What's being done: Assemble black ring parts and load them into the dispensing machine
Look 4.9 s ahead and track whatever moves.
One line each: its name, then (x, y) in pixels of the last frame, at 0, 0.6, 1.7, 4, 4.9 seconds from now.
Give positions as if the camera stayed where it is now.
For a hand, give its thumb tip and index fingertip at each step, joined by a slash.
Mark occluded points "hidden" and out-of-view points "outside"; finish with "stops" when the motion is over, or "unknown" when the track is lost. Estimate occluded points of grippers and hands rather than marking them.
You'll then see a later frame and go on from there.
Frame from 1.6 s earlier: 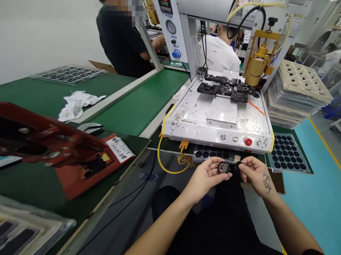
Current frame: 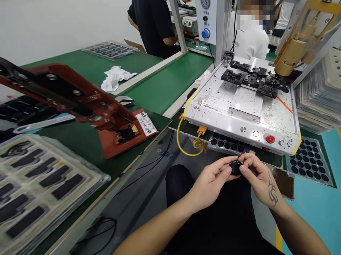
black ring case: hidden hidden hidden (74, 128) (322, 142)
left hand: (234, 168)/(239, 157) (236, 173)/(240, 160) (231, 167)/(231, 164) (62, 132)/(59, 128) (251, 125)/(263, 103)
right hand: (241, 166)/(243, 173) (240, 167)/(243, 174) (234, 164)/(232, 162) unknown

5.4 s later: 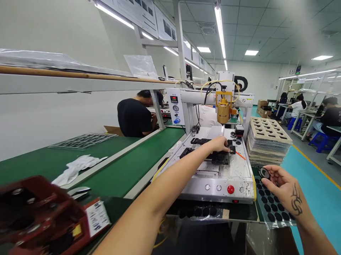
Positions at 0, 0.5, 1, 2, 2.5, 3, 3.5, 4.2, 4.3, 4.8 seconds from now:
black ring case: (229, 144) (223, 145) (212, 147) (186, 188) (203, 225) (207, 232) (205, 235) (205, 226) (201, 229) (196, 237)
black round disc: hidden hidden hidden hidden hidden hidden (221, 235) (223, 221) (220, 223) (217, 234)
black ring case: (264, 173) (255, 160) (228, 147) (229, 148) (228, 142) stops
right hand: (261, 178)/(262, 169) (252, 162)/(254, 157) (227, 151)/(228, 149) (229, 147)/(229, 147) (242, 194)/(247, 192) (216, 222)/(212, 217) (221, 244)/(216, 246) (223, 221)/(225, 220) (219, 222)/(224, 223) (217, 227)/(223, 237)

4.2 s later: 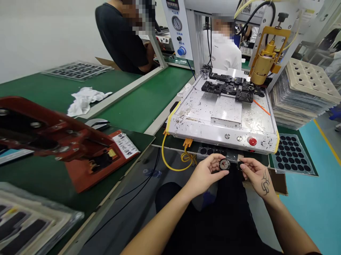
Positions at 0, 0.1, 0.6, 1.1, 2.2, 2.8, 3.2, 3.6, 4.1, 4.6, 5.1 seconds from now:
black ring case: (224, 165) (222, 167) (221, 173) (223, 176) (224, 179) (228, 187) (229, 194) (226, 181) (227, 181) (228, 181) (225, 177)
black round disc: (240, 164) (237, 165) (237, 172) (231, 174) (226, 178) (247, 185) (251, 195) (232, 184) (229, 182) (229, 182) (225, 176)
left hand: (228, 172)/(225, 159) (227, 176)/(222, 162) (218, 172)/(222, 164) (217, 175)/(222, 166) (218, 178)/(224, 168) (213, 185)/(222, 173) (212, 191)/(223, 178) (215, 182)/(223, 171) (217, 181)/(225, 169) (218, 181)/(226, 169) (221, 185)/(224, 170)
right hand: (240, 164)/(240, 162) (238, 164)/(240, 165) (237, 169)/(239, 174) (231, 170)/(235, 177) (227, 176)/(231, 182) (243, 181)/(245, 187) (245, 188)/(248, 195) (229, 182)/(234, 188) (227, 178)/(231, 185) (227, 178)/(232, 185) (225, 177)/(231, 180)

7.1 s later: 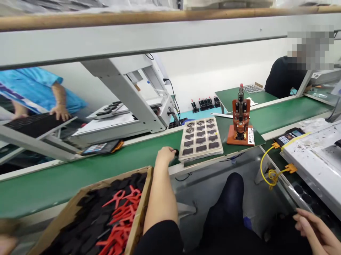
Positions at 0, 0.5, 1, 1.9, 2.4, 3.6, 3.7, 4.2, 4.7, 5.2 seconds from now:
black ring case: (175, 152) (172, 154) (167, 156) hidden hidden hidden hidden hidden hidden hidden
black round disc: (175, 152) (172, 154) (166, 156) hidden hidden hidden hidden hidden hidden hidden
black ring case: outside outside outside outside outside outside outside outside (313, 213) (309, 218)
black ring case: (190, 125) (189, 125) (231, 122) outside hidden outside outside outside outside outside
left hand: (177, 144)/(173, 144) (190, 123)/(186, 121) (230, 124)/(229, 121) outside outside outside outside outside (304, 221)/(317, 219) (302, 225)/(314, 224)

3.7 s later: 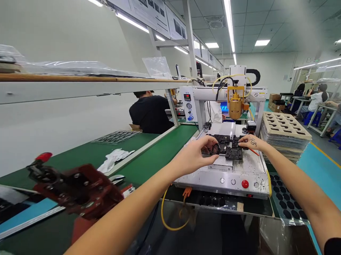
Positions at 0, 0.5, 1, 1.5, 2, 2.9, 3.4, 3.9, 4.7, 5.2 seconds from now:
black ring case: (212, 149) (206, 173) (215, 212) (215, 218) (215, 217) (212, 219) (208, 223) (209, 226) (212, 228) (214, 228)
black round disc: hidden hidden hidden hidden (230, 221) (231, 211) (231, 220) (217, 229) stops
black ring case: (239, 142) (246, 143) (241, 137) stops
left hand: (216, 156)/(217, 147) (207, 181)/(209, 168) (218, 225)/(221, 212) (219, 231)/(222, 218) (219, 229)/(222, 216) (217, 228)/(217, 214) (209, 223)/(215, 215) (209, 225)/(215, 215) (212, 228)/(218, 216) (216, 232)/(219, 218)
right hand: (239, 145)/(239, 145) (247, 145)/(246, 145) (251, 194)/(253, 197) (225, 210)/(221, 205) (233, 228)/(229, 229) (229, 209)/(234, 214) (230, 215)/(235, 224) (220, 222)/(225, 231) stops

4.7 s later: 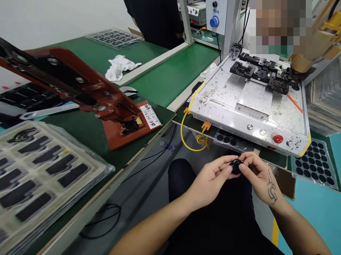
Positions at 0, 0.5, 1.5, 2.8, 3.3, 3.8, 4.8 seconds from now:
black ring case: (236, 167) (236, 166) (232, 162) outside outside outside hidden
black round disc: (237, 167) (237, 165) (233, 161) outside outside outside hidden
black ring case: hidden hidden hidden outside (47, 140) (131, 121) (313, 128)
left hand: (236, 167)/(240, 158) (237, 170)/(240, 158) (233, 167)/(233, 162) outside unknown
right hand: (241, 164)/(244, 171) (240, 164)/(245, 171) (236, 163)/(234, 160) (220, 168)/(218, 162) unknown

